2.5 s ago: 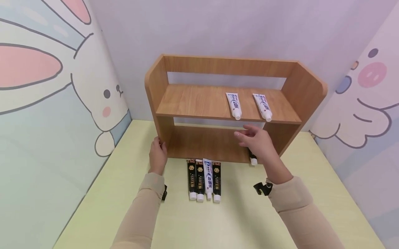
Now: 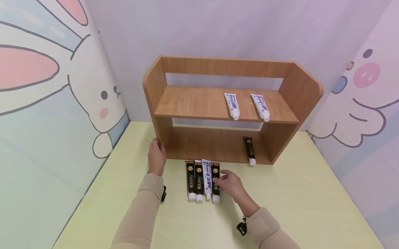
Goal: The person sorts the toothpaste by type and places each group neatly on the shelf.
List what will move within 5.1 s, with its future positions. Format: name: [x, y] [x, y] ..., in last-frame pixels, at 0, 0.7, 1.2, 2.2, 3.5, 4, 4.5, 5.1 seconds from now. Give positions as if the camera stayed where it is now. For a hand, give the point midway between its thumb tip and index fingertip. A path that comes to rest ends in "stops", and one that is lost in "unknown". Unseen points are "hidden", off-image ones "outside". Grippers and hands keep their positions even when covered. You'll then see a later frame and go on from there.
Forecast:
black toothpaste tube: [216, 181] [215, 181] [216, 181] [216, 181] [224, 170] [227, 162] [230, 156] [230, 152]
right hand: [218, 177] [217, 189] [216, 192] [218, 192] [226, 179] [230, 171] [231, 165] [232, 160]

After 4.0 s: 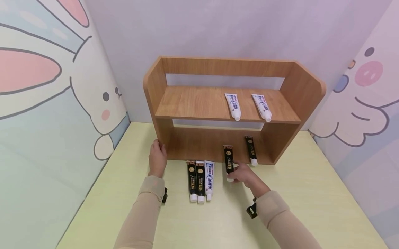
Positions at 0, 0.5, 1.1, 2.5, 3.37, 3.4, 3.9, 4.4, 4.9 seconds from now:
black toothpaste tube: [229, 163] [231, 157] [231, 152] [228, 149] stops
right hand: [231, 171] [233, 166] [234, 161] [230, 159] [231, 166] [232, 166] [229, 169] [222, 175] [214, 184]

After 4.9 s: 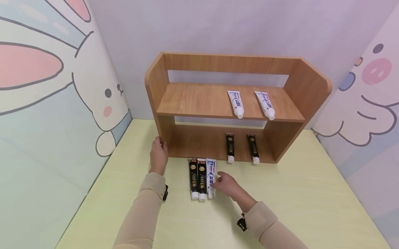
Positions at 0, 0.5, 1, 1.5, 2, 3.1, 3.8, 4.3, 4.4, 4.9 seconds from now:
white toothpaste tube: [211, 178] [211, 178] [211, 177] [211, 177] [212, 178] [212, 173] [210, 163] [209, 157] [209, 156] [207, 146]
right hand: [215, 182] [209, 189] [211, 188] [211, 187] [213, 187] [213, 182] [212, 174] [212, 168] [212, 167] [211, 157]

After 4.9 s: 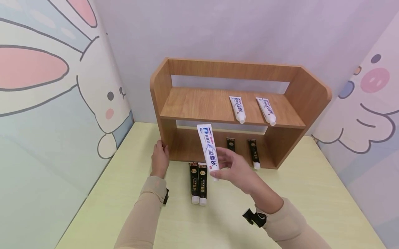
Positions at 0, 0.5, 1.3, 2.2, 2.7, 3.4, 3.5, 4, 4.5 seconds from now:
white toothpaste tube: [209, 150] [211, 131] [211, 113] [211, 109] [209, 107] stops
right hand: [213, 162] [213, 140] [212, 118] [211, 112] [210, 112] [208, 112] [209, 112] [212, 114] [211, 123]

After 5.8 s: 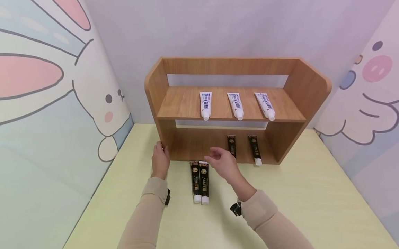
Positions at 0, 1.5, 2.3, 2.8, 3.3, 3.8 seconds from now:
right hand: [207, 155] [208, 181] [205, 191] stops

